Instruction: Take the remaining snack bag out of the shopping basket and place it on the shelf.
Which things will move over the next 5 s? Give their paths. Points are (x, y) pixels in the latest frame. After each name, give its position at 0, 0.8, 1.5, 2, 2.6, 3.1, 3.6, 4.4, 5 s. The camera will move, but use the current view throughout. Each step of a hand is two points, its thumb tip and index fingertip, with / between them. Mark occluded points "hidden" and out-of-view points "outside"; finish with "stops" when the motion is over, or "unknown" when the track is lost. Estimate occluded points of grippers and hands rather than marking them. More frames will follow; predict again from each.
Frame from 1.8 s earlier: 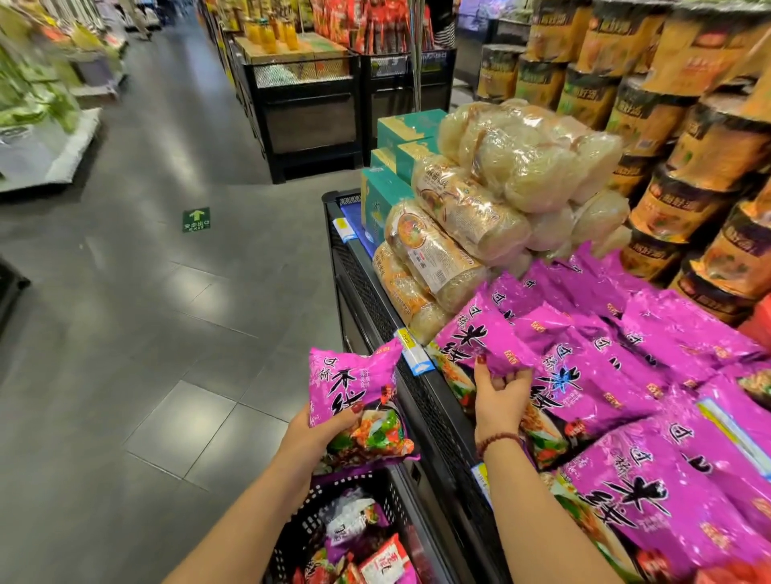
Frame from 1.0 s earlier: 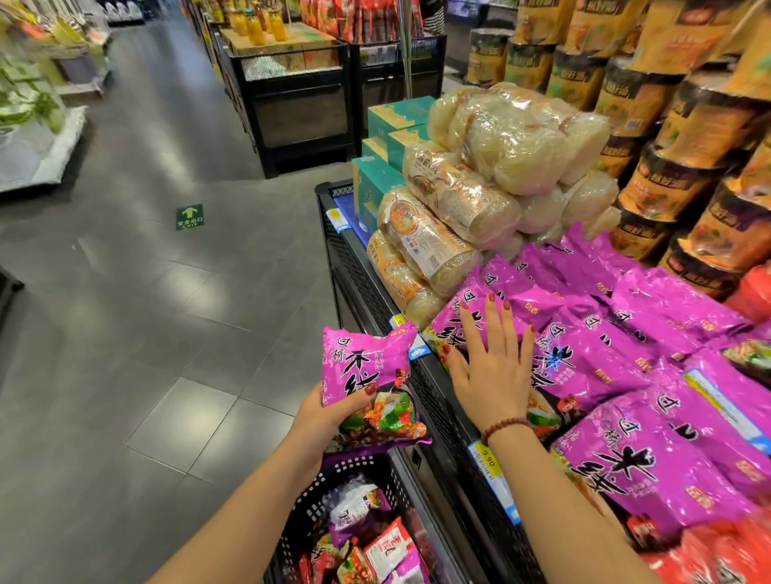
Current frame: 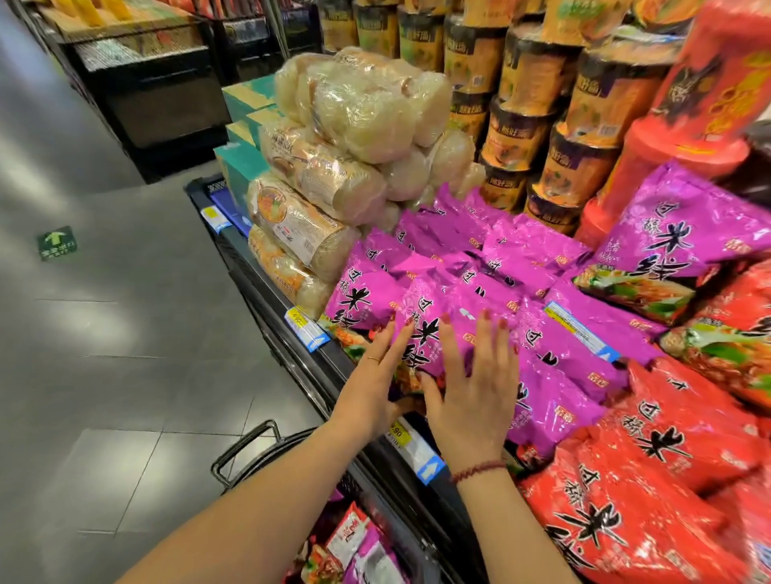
purple noodle bag: (428, 337) (411, 351) (418, 359) stops
purple noodle bag: (309, 505) (309, 505) (309, 505) (309, 505) (311, 488) (312, 514) (303, 553) (292, 546) (201, 542)
purple noodle bag: hidden hidden (378, 555) (378, 555) (378, 555) (378, 555) (378, 555) (374, 570) (316, 512)
left hand: (421, 399)/(413, 319) (377, 405)/(378, 341) (183, 538)/(192, 496) (216, 542)/(204, 504) (226, 537)/(218, 502) (232, 533)/(225, 505) (302, 537)/(302, 535) (292, 532)/(284, 530) (192, 527)/(211, 521)
right hand: (423, 370)/(452, 316) (406, 393)/(429, 344) (270, 555)/(291, 499) (277, 538)/(299, 502) (288, 495)/(327, 486) (304, 521)/(312, 515) (314, 559)/(318, 545) outside/(377, 567) (295, 545)/(335, 503)

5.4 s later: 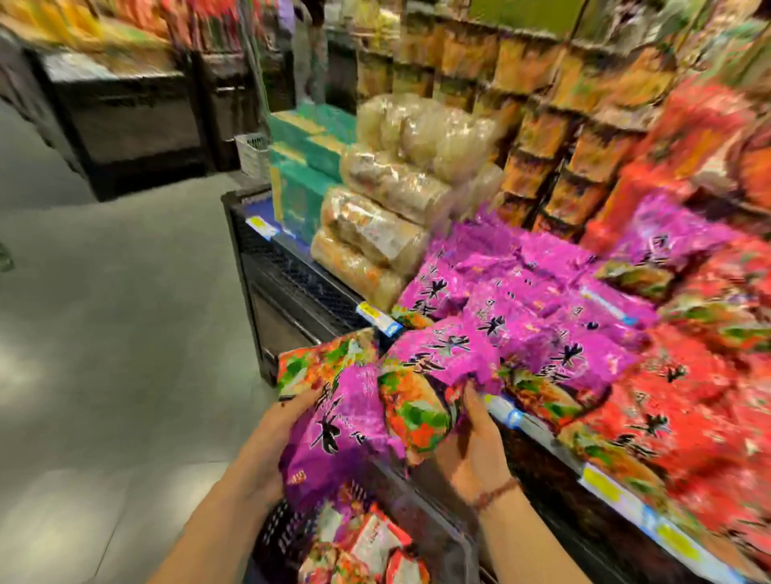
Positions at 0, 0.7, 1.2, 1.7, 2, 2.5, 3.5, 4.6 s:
purple noodle bag: (334, 415) (432, 341) (455, 274) (466, 257) (467, 259) (470, 260) (519, 233) (585, 200)
purple noodle bag: (434, 379) (513, 304) (573, 206) (541, 183) (525, 203) stops
left hand: (330, 399)/(345, 398) (436, 327)/(433, 326) (453, 259)/(441, 264) (464, 243)/(449, 251) (467, 247)/(450, 254) (468, 247)/(446, 254) (514, 227)/(495, 223) (528, 259)/(519, 238)
right hand: (454, 396)/(415, 377) (512, 332)/(513, 321) (574, 226)/(588, 219) (543, 199)/(554, 188) (531, 217)/(542, 219) (517, 231)/(513, 202) (549, 221)/(540, 238) (585, 219)/(598, 223)

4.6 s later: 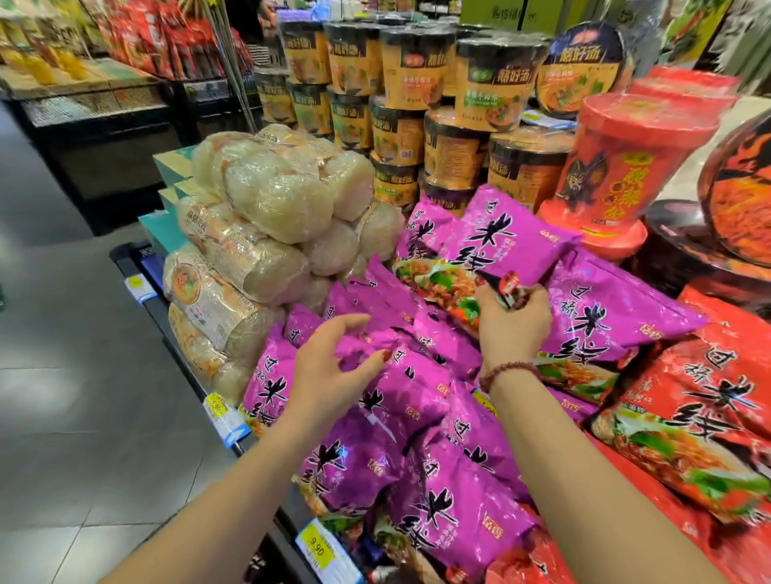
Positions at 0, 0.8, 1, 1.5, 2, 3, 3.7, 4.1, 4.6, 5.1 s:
purple noodle bag: (484, 255) (499, 265) (496, 261) (491, 273) stops
purple noodle bag: hidden hidden hidden hidden outside outside outside outside outside (171, 583)
purple noodle bag: hidden hidden hidden hidden outside outside outside outside outside (232, 579)
left hand: (384, 353)/(373, 321) (367, 400)/(359, 392) (366, 400)/(359, 388) (311, 400)/(309, 376) (159, 532)/(195, 471) outside outside outside outside outside
right hand: (483, 283)/(503, 287) (455, 307)/(456, 266) (455, 308)/(459, 263) (391, 353)/(417, 306) outside/(257, 523) outside outside outside outside outside

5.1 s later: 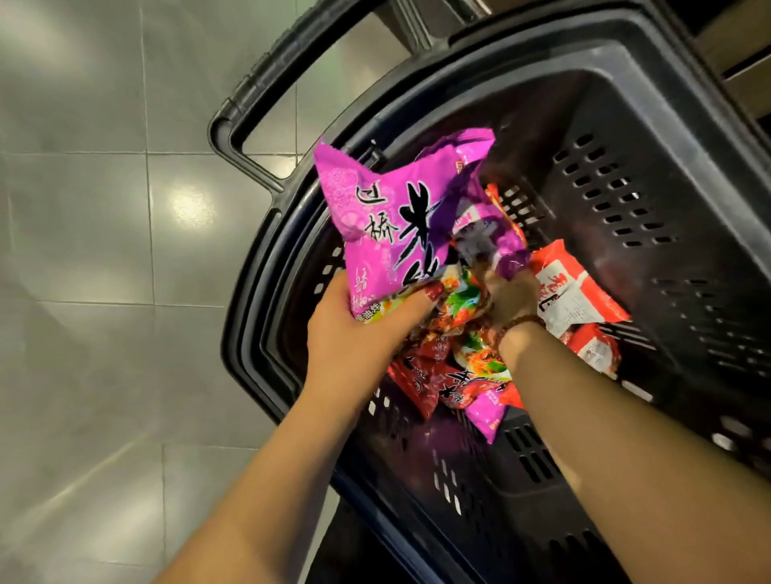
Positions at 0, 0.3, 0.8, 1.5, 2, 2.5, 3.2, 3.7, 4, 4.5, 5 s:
purple noodle bag: (484, 235) (616, 246) hidden hidden hidden hidden hidden hidden hidden hidden hidden
left hand: (437, 298)/(401, 269) (440, 332)/(389, 285) unknown
right hand: (482, 267)/(482, 262) (611, 273)/(612, 247) unknown

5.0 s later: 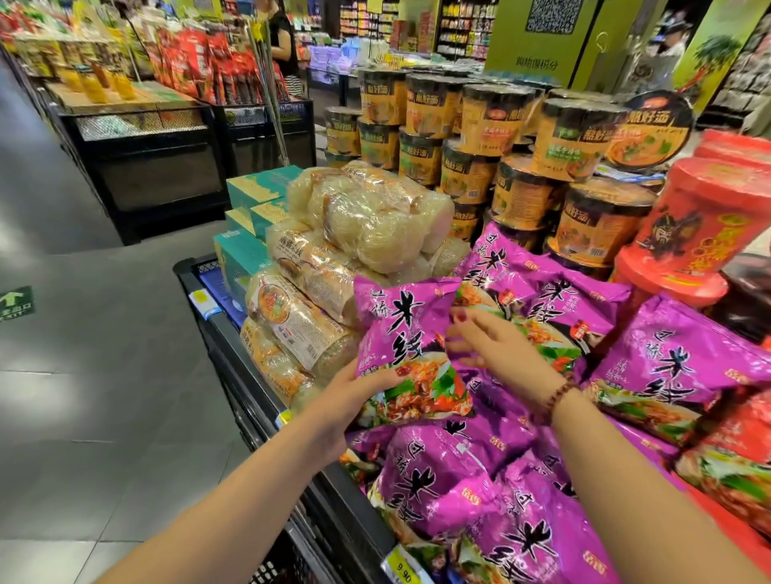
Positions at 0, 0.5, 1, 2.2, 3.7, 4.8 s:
purple noodle bag: (410, 347) (497, 337) (545, 326) (545, 338) stops
left hand: (408, 380)/(400, 368) (456, 386)/(447, 366) (452, 483)/(451, 455) (327, 479)/(341, 441) outside outside
right hand: (450, 322)/(448, 304) (497, 370)/(531, 341) (542, 347)/(614, 325) (406, 451)/(427, 406) outside outside

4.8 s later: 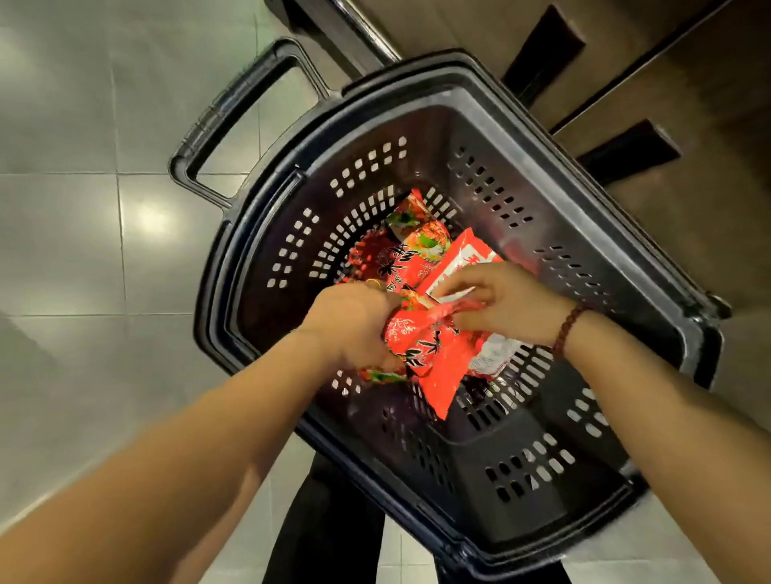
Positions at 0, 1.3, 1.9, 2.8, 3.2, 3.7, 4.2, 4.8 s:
red noodle bags: (422, 343) (371, 268) (380, 300) hidden hidden hidden hidden hidden
red noodle bag: hidden (413, 337) (707, 416) hidden hidden hidden hidden hidden
left hand: (408, 360)/(397, 308) (381, 284)/(357, 276) (406, 358)/(364, 315) unknown
right hand: (449, 322)/(431, 300) (426, 341)/(438, 342) (728, 457)/(711, 421) unknown

